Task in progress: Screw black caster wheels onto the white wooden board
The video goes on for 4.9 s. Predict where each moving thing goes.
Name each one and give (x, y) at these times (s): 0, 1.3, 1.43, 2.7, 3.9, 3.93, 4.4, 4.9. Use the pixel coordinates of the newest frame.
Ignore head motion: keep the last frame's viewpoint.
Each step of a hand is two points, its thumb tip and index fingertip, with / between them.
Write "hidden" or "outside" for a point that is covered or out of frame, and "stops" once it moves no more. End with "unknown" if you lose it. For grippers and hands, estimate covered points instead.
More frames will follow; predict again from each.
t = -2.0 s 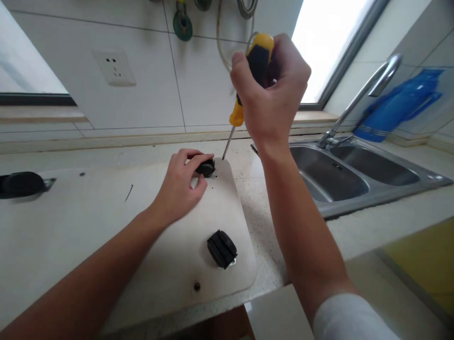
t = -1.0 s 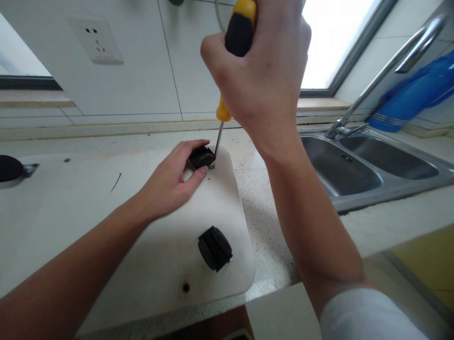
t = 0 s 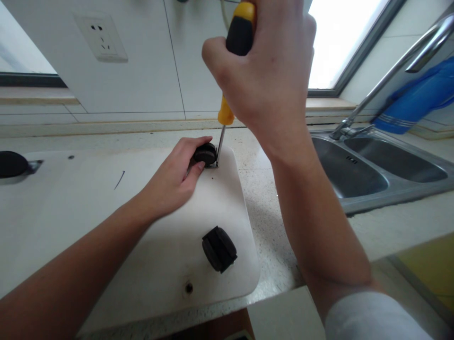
yellow and black screwdriver: (228, 102) (220, 108) (224, 113) (220, 107) (208, 108) (211, 105) (209, 110) (211, 109)
small screw: (216, 164) (202, 167) (203, 167) (199, 167) (194, 166) stops
right hand: (229, 44)/(220, 21) (206, 82)/(196, 80) (215, 76)/(209, 72) (202, 90)/(191, 57) (185, 64)/(176, 42) (189, 65)/(179, 46) (176, 69)/(182, 53) unknown

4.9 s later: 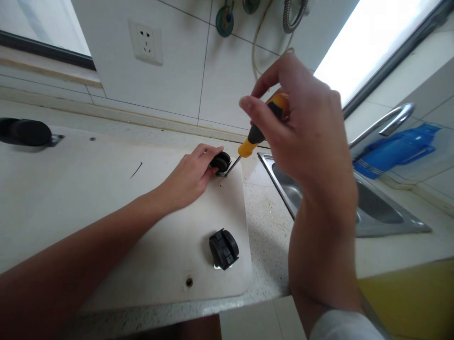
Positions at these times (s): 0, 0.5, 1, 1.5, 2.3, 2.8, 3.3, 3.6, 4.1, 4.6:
yellow and black screwdriver: (250, 137) (252, 137) (254, 138) (252, 138) (250, 138) (252, 141) (254, 137) (254, 138) (301, 115) (271, 167)

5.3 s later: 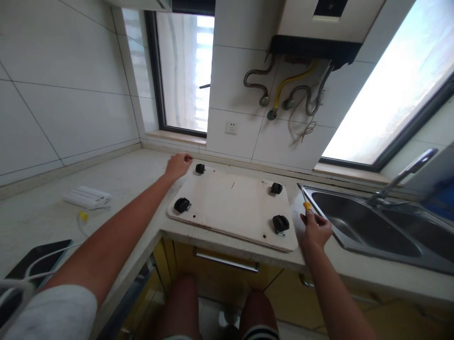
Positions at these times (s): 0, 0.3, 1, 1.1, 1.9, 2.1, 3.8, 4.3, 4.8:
yellow and black screwdriver: (308, 207) (305, 207) (306, 207) (308, 207) outside outside (371, 197) (291, 167) (281, 168)
small screw: hidden hidden hidden hidden (294, 267) (305, 279) (307, 189) (283, 183) (277, 187)
left hand: (192, 161)/(194, 161) (168, 180)/(164, 179) (171, 170)/(169, 172) (182, 166)/(179, 166) (294, 268)/(283, 255) (308, 285)/(294, 266) (277, 189)/(281, 183) (270, 184)/(275, 183) (268, 187)/(273, 187)
right hand: (308, 208)/(313, 214) (306, 207)/(310, 212) (311, 207)/(313, 209) (315, 207)/(316, 207) outside outside (383, 194)/(404, 192) (286, 161)/(289, 156) (275, 165)/(274, 156)

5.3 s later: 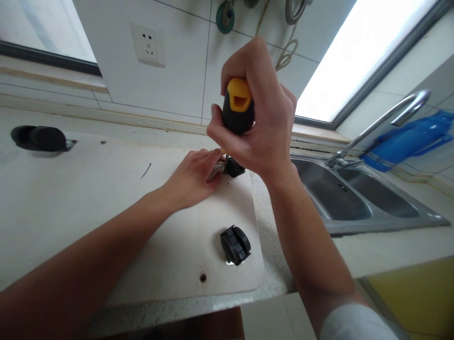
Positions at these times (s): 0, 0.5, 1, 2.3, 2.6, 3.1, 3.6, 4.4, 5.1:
yellow and black screwdriver: (235, 125) (231, 133) (233, 127) (231, 127) (231, 127) (235, 131) stops
left hand: (218, 173)/(227, 164) (227, 177)/(226, 165) (226, 177)/(228, 160) (226, 176)/(228, 156) (226, 176)/(228, 155) (225, 176)/(229, 155) (224, 176)/(229, 155) (223, 176)/(229, 159) (224, 176)/(229, 159)
right hand: (218, 115)/(211, 86) (216, 127)/(201, 106) (208, 105)/(225, 104) (228, 109)/(202, 50) (231, 100)/(199, 59) (233, 93)/(218, 81) (233, 103)/(218, 78) (224, 124)/(224, 107) (220, 136)/(211, 105)

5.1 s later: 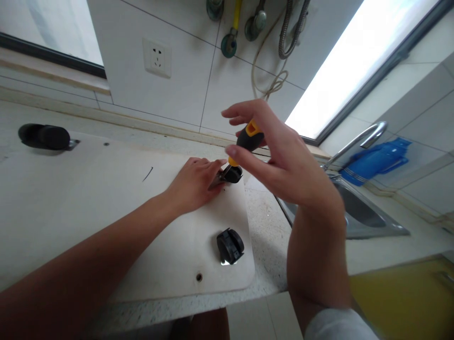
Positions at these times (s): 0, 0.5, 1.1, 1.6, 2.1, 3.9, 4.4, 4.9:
yellow and black screwdriver: (240, 148) (243, 147) (237, 151) (237, 146) (235, 146) hidden hidden outside
left hand: (221, 183)/(226, 167) (221, 183)/(225, 168) (222, 182)/(223, 171) (221, 182)/(224, 170) (221, 182)/(223, 172) (65, 129)/(69, 131) unknown
right hand: (226, 151)/(220, 126) (230, 142)/(235, 130) (230, 153)/(220, 121) (228, 149)/(231, 127) (227, 143)/(227, 122) unknown

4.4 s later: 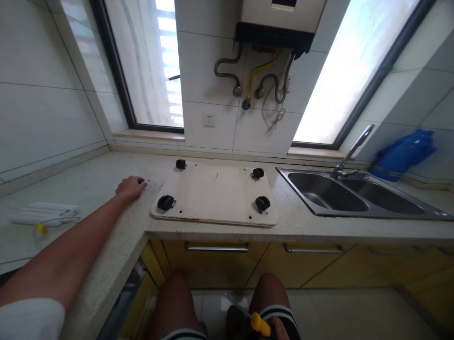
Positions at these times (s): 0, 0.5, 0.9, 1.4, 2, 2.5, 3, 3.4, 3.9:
yellow and black screwdriver: hidden (266, 325) (311, 302) outside (343, 335) (332, 239) (279, 142) (261, 147) (260, 148)
small screw: hidden hidden hidden (302, 276) (296, 264) (287, 197) (261, 161) (253, 170) (251, 169)

